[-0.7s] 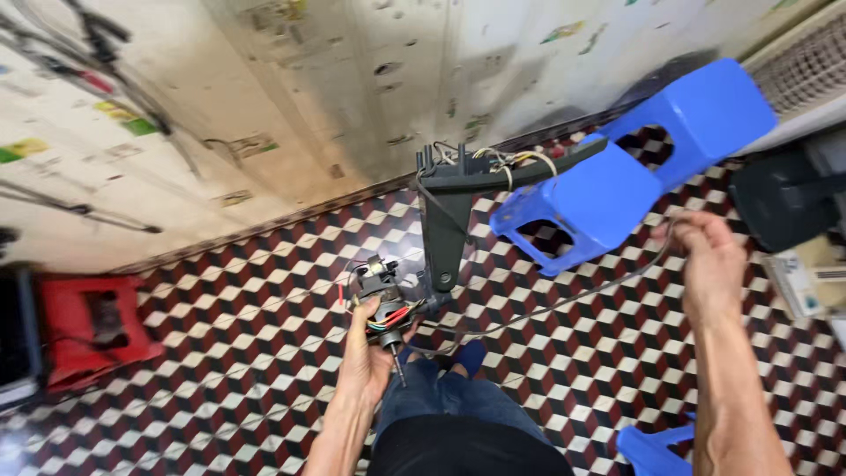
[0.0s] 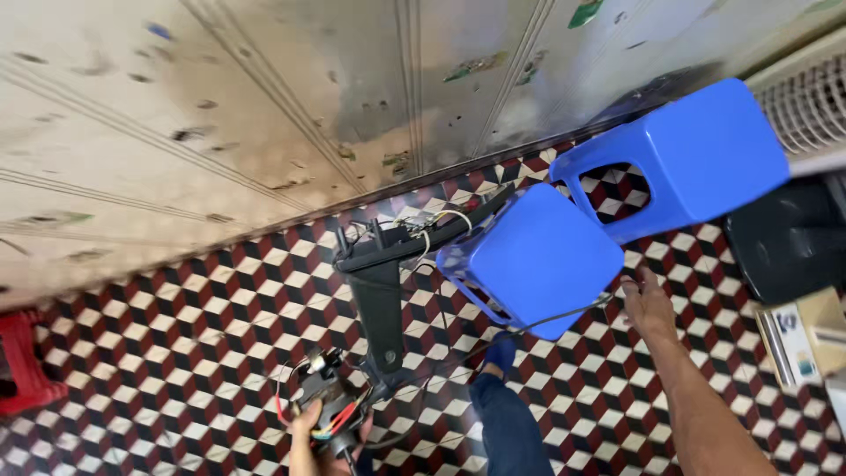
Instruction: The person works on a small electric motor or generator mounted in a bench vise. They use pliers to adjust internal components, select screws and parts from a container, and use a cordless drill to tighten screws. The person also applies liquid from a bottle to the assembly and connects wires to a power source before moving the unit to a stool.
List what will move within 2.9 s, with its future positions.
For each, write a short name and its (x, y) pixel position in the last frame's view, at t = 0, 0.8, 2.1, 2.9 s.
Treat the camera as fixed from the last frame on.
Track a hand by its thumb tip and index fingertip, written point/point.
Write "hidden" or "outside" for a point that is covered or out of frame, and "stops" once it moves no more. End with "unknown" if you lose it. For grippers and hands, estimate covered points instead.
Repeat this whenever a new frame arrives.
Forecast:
fan motor with dark stand and cord: (379, 324) (262, 377) outside outside
small blue plastic stool: (542, 260) (261, 271) outside outside
left hand: (314, 403)/(335, 396) (238, 474)/(262, 460) outside outside
right hand: (626, 279)/(647, 265) (310, 275)/(310, 265) outside outside

